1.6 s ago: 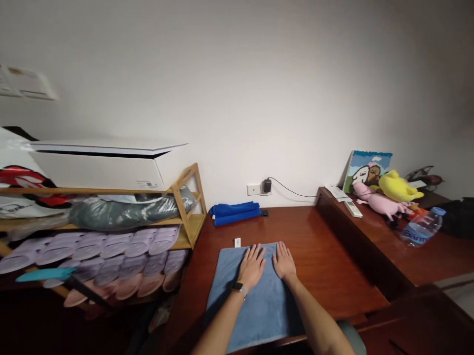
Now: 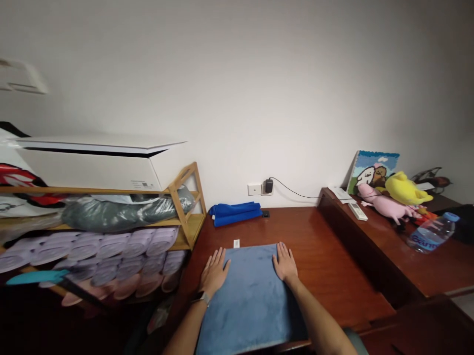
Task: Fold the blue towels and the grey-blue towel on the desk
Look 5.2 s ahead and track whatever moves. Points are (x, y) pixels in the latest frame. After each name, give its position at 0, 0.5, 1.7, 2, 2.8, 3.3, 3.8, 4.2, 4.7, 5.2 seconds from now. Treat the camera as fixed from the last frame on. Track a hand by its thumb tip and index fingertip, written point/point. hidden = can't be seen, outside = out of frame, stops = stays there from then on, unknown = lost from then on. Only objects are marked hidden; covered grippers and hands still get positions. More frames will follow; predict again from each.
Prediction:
left hand: (228, 261)/(226, 249) (228, 260)/(227, 247) (227, 264)/(226, 251) (255, 263)/(256, 249) (225, 265)/(223, 253) (262, 297)/(263, 278) (224, 302)/(221, 281) stops
right hand: (275, 255)/(278, 244) (276, 258)/(278, 246) (276, 262)/(278, 250) (276, 261)/(276, 248) (276, 277)/(278, 262) (277, 281)/(278, 265) (262, 299)/(263, 279) (291, 297)/(293, 279) (244, 297)/(246, 277) (260, 268)/(263, 253)

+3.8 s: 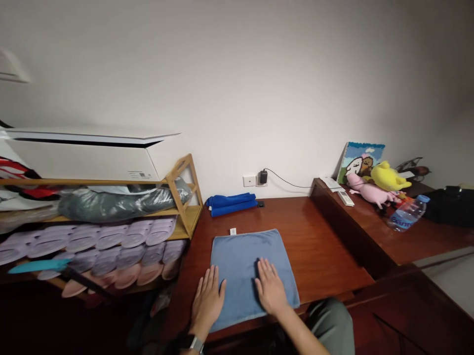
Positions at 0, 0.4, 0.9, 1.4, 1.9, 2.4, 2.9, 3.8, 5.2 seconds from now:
left hand: (223, 282)/(219, 265) (222, 282)/(218, 263) (222, 282)/(219, 264) (222, 282)/(218, 266) (222, 283)/(219, 266) (226, 242)/(227, 238) (223, 237)/(227, 233) (234, 244)/(235, 235) (232, 246)/(232, 236)
right hand: (258, 278)/(258, 261) (284, 275)/(286, 260) (241, 276)/(243, 260) (256, 252)/(258, 239) (272, 240)/(274, 230) stops

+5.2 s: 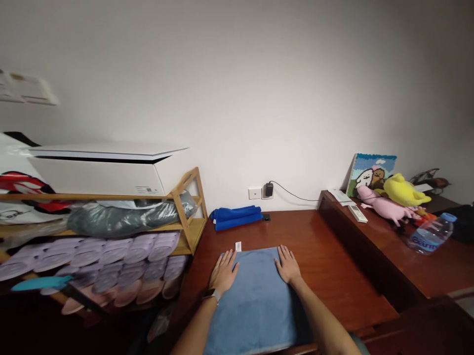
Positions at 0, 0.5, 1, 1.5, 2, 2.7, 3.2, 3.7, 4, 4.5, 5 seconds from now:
grey-blue towel: (254, 297) (254, 297) (255, 294) (255, 299) (255, 297) (254, 298) (254, 298) (254, 299) (255, 298) (283, 269) (289, 266)
left hand: (237, 263)/(237, 251) (237, 262)/(235, 250) (262, 263)/(263, 249) (234, 265)/(230, 254) (241, 264)/(240, 248) (230, 283)/(230, 265) (272, 301)/(272, 278) (230, 316)/(225, 290) (231, 312)/(227, 287) (226, 286)/(225, 271) (210, 282)/(210, 269)
right hand: (276, 259)/(277, 247) (277, 258)/(278, 246) (277, 258)/(278, 246) (277, 258)/(279, 246) (275, 269)/(278, 256) (278, 271)/(279, 258) (281, 289)/(282, 273) (280, 293)/(282, 276) (277, 303)/(280, 284) (304, 278)/(304, 264) (281, 287)/(284, 270)

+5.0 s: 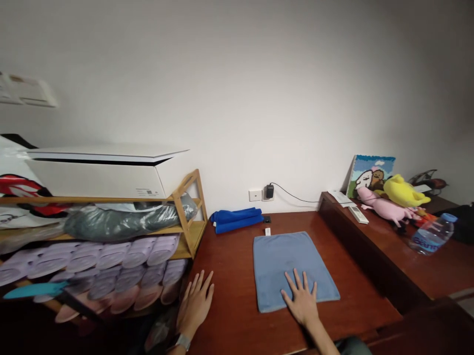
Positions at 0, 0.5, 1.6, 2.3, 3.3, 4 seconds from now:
grey-blue towel: (290, 268) (300, 237) stops
blue towel: (239, 223) (239, 223) (237, 225) (255, 291) (254, 306) (255, 314)
left hand: (210, 286)/(210, 272) (209, 287)/(210, 273) (211, 292)/(212, 275) (210, 286)/(211, 273) (282, 304)/(281, 306) (237, 272)/(240, 266)
right hand: (283, 290)/(285, 272) (294, 252)/(296, 242) (247, 233)/(246, 221) (261, 324)/(256, 299) (277, 321)/(276, 308) (279, 330)/(274, 320)

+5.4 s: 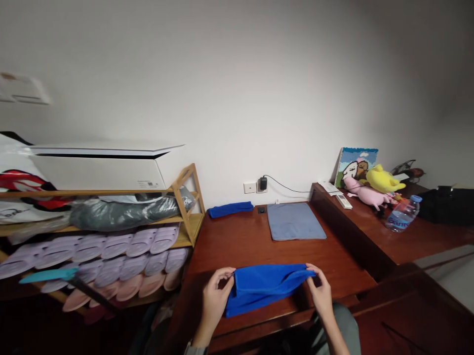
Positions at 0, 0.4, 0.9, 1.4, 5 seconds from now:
blue towel: (265, 285) (267, 292) (266, 290) (258, 303) (262, 278)
left hand: (233, 274)/(230, 274) (235, 273)/(235, 271) (238, 279)/(232, 283) (232, 270)/(231, 272) (209, 271)/(211, 258)
right hand: (307, 273)/(307, 270) (309, 273)/(310, 276) (311, 255)/(309, 254) (268, 294)/(271, 291) (332, 271)/(328, 262)

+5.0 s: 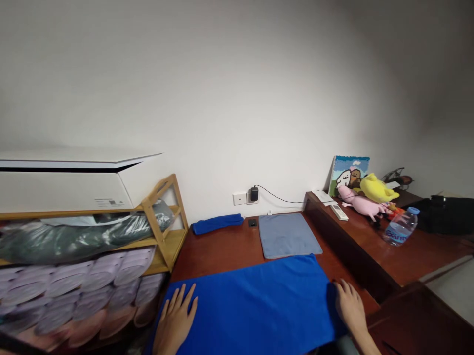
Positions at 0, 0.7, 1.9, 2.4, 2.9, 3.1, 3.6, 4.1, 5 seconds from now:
right hand: (332, 294)/(328, 282) (292, 248)/(294, 241) (287, 268)/(288, 256) (303, 267)/(305, 256) (301, 264)/(303, 255) (270, 271)/(268, 260) (311, 266)/(312, 255) (257, 278)/(256, 264) (298, 264)/(298, 255)

